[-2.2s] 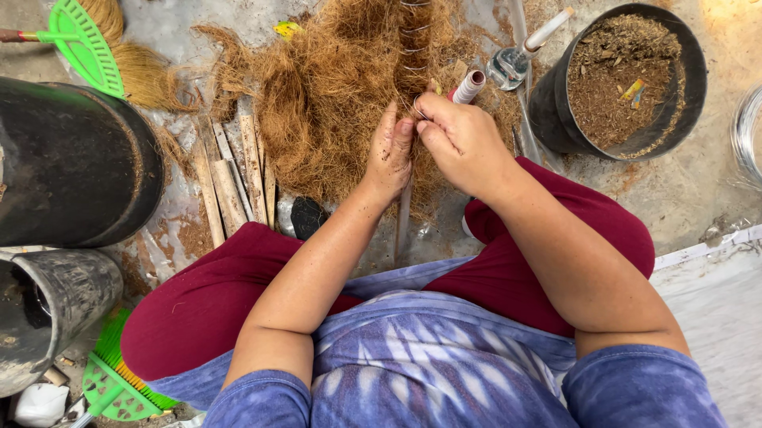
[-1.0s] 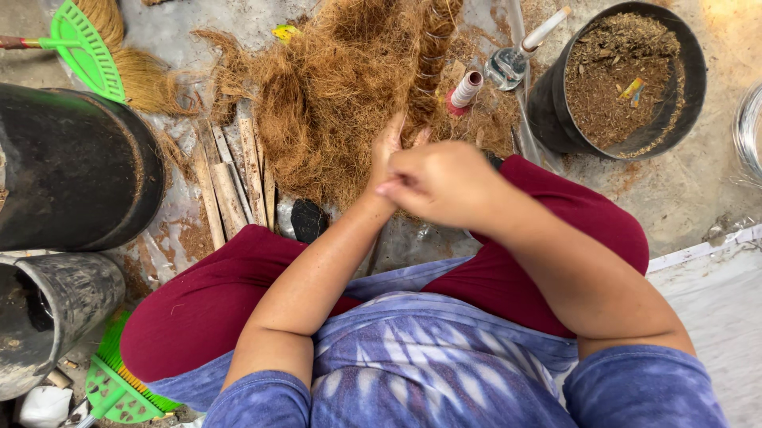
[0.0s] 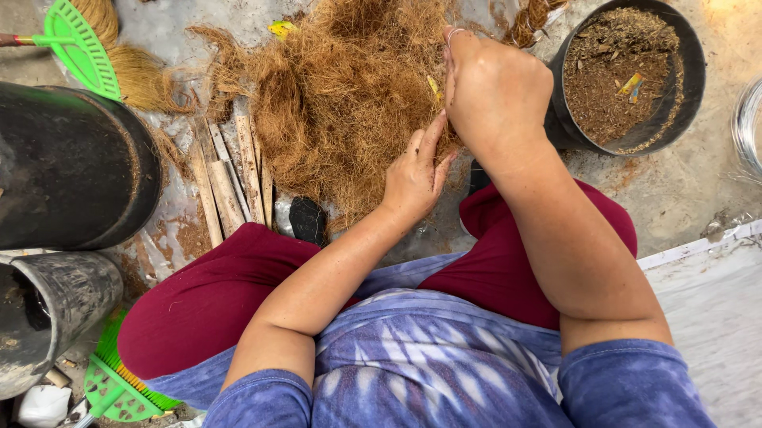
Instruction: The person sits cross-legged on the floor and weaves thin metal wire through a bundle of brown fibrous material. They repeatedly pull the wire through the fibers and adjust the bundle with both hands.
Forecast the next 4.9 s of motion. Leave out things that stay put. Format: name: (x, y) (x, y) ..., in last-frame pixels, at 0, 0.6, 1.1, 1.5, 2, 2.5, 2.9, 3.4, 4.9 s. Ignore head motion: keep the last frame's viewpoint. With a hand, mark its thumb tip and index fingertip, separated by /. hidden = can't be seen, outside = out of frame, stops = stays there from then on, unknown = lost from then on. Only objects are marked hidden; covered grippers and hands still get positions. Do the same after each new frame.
coir-wrapped pole: (458, 128) (412, 90) (419, 87) (405, 86) (424, 96) (429, 97) (429, 98) (400, 88) (405, 89)
thin silvery-white wire: (452, 36) (412, 118) (421, 110) (418, 105) (434, 101) (436, 102) (438, 100) (417, 98) (428, 100)
left hand: (452, 158)/(439, 112) (419, 125)/(400, 92) (419, 122)/(413, 95) (402, 114)/(403, 90) (403, 131)/(426, 118) (396, 137)/(428, 158) (400, 136)/(431, 148) (393, 107)/(389, 84) (409, 117)/(408, 100)
right hand: (453, 46)/(454, 44) (420, 165)/(438, 163) (432, 143)/(453, 163) (438, 123)/(469, 151) (444, 117)/(452, 120) (426, 129)/(406, 114) (430, 121)/(446, 121) (417, 126)/(422, 127) (436, 119)/(457, 111)

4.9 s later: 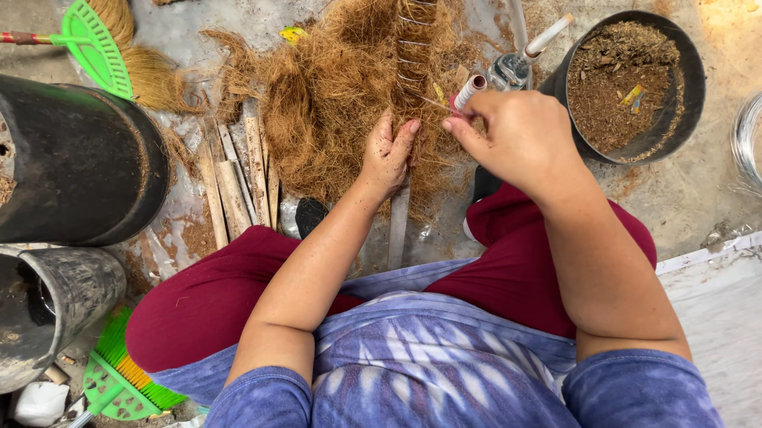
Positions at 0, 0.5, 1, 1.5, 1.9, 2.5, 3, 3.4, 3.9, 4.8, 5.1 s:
coir-wrapped pole: (412, 95) (407, 96) (437, 103) (429, 97) (423, 91) (420, 98) (424, 102) (434, 95) (426, 96) (413, 96) (416, 94)
thin silvery-white wire: (436, 105) (423, 104) (442, 105) (453, 104) (443, 101) (426, 116) (430, 119) (434, 97) (435, 94) (424, 100) (430, 92)
left hand: (415, 122)/(415, 105) (408, 124)/(415, 118) (397, 145)/(422, 168) (390, 118)/(431, 104) (400, 120)/(417, 104) (393, 114)/(427, 140) (407, 121)/(430, 109) (406, 136)/(425, 106) (437, 134)/(432, 111) (433, 137)/(427, 106) (434, 133)/(430, 112)
right hand: (444, 123)/(464, 116) (444, 115)/(471, 130) (433, 136)/(424, 130) (433, 118)/(460, 128) (425, 119)/(453, 98) (438, 129)/(459, 133) (424, 139)/(473, 134) (430, 106)/(471, 115) (417, 110)/(460, 113) (434, 119)/(440, 105) (433, 113)/(446, 94)

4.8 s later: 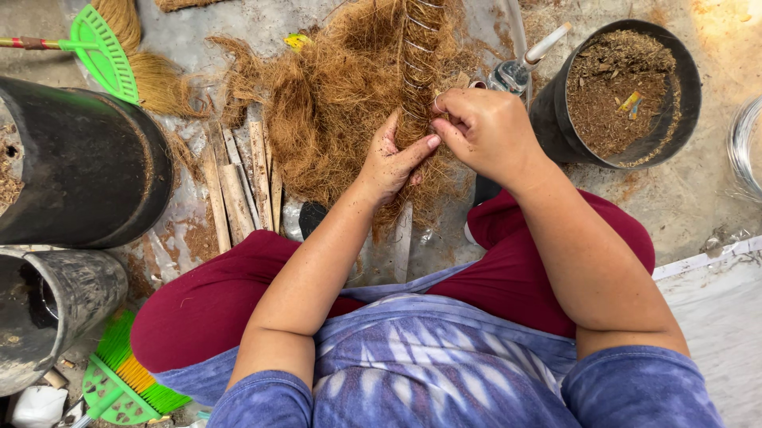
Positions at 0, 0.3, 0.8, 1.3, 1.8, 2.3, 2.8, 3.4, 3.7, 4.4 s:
coir-wrapped pole: (416, 101) (418, 99) (415, 102) (457, 108) (475, 113) (455, 121) (468, 110) (425, 106) stops
thin silvery-white wire: (426, 105) (432, 98) (416, 114) (462, 95) (500, 83) (456, 112) (481, 76) (433, 85) (433, 101) (446, 105)
left hand: (435, 142)/(429, 111) (435, 137)/(431, 117) (428, 129)/(412, 109) (451, 162)/(444, 131) (399, 151)/(398, 181) (414, 148)/(420, 139) (422, 135)/(454, 143) (404, 123)/(422, 135) (400, 122)/(425, 129) (415, 138)/(422, 141)
right hand: (437, 124)/(443, 110) (435, 118)/(448, 99) (423, 131)/(458, 140) (437, 137)/(441, 131) (462, 126)/(502, 136) (440, 159)/(487, 155) (456, 132)/(462, 116) (449, 167)/(465, 121) (450, 169)/(448, 134) (440, 131)/(466, 108)

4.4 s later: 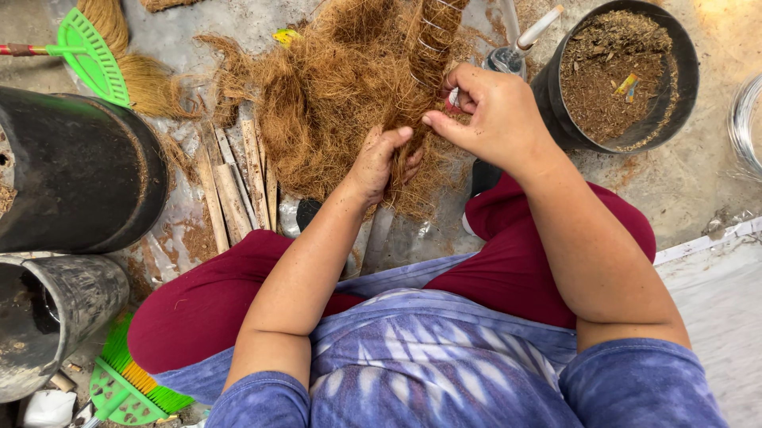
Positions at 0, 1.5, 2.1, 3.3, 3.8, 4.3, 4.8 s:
coir-wrapped pole: (419, 95) (418, 97) (411, 94) (410, 99) (402, 95) (424, 100) (412, 102)
thin silvery-white wire: (438, 95) (427, 102) (419, 105) (423, 101) (428, 104) (431, 105) (419, 100)
left hand: (408, 130)/(415, 133) (416, 123)/(425, 114) (418, 125)/(421, 127) (394, 146)/(408, 176) (396, 123)/(409, 145) (402, 159)/(411, 193) (392, 133)/(430, 124)
right hand: (432, 122)/(457, 98) (430, 126)/(441, 108) (426, 130)/(454, 134) (429, 140)/(462, 127) (443, 110)/(453, 103) (433, 124)/(459, 118) (421, 112)/(426, 116)

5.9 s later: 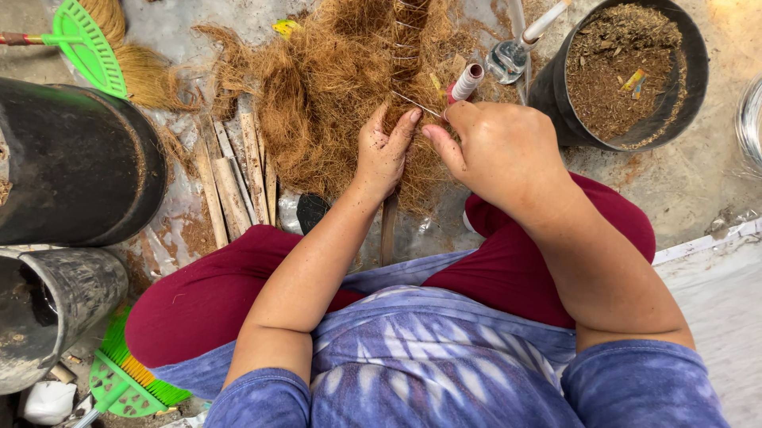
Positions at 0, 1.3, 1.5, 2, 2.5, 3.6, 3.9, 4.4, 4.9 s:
coir-wrapped pole: (404, 93) (415, 100) (425, 99) (428, 98) (422, 95) (424, 100) (434, 103) (433, 88) (418, 87)
thin silvery-white wire: (418, 105) (422, 108) (428, 115) (430, 110) (441, 92) (424, 115) (434, 105) (450, 89) (427, 103)
left hand: (415, 116)/(416, 105) (403, 140)/(423, 141) (396, 151)/(419, 185) (398, 120)/(435, 124) (418, 122)/(428, 105) (417, 133)/(430, 139) (391, 143)/(434, 184) (404, 120)/(424, 95) (414, 121)/(412, 98)
right hand: (430, 134)/(462, 134) (438, 124)/(446, 129) (440, 138)/(436, 129) (432, 122)/(457, 121) (425, 108)/(467, 112) (433, 130)/(445, 132) (431, 161)/(415, 129) (413, 114)/(455, 105) (433, 112)/(447, 88)

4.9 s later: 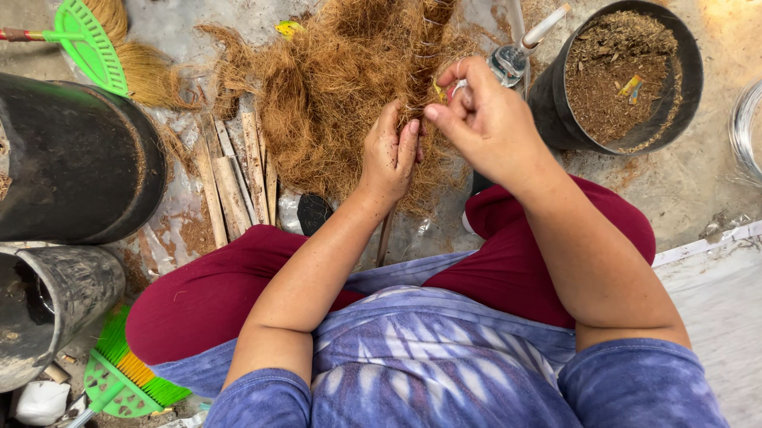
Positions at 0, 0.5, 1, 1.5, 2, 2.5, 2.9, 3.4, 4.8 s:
coir-wrapped pole: (419, 89) (410, 90) (411, 98) (414, 96) (424, 90) (411, 92) (419, 99) (435, 99) (411, 93)
thin silvery-white wire: (429, 105) (415, 113) (414, 110) (416, 114) (419, 110) (413, 105) (415, 131) (429, 129) (417, 112)
left hand: (416, 122)/(413, 100) (407, 116)/(406, 95) (394, 117)/(422, 120) (390, 111)/(427, 142) (413, 119)/(427, 111) (395, 102)/(418, 108) (380, 108)/(422, 147) (407, 107)/(437, 152) (400, 101)/(418, 106)
right hand: (435, 113)/(448, 89) (422, 138)/(436, 144) (427, 118)/(443, 128) (408, 132)/(451, 119) (424, 104)/(451, 95) (435, 116)/(464, 128) (431, 134)/(449, 135) (425, 142)/(424, 115) (434, 130)/(454, 140)

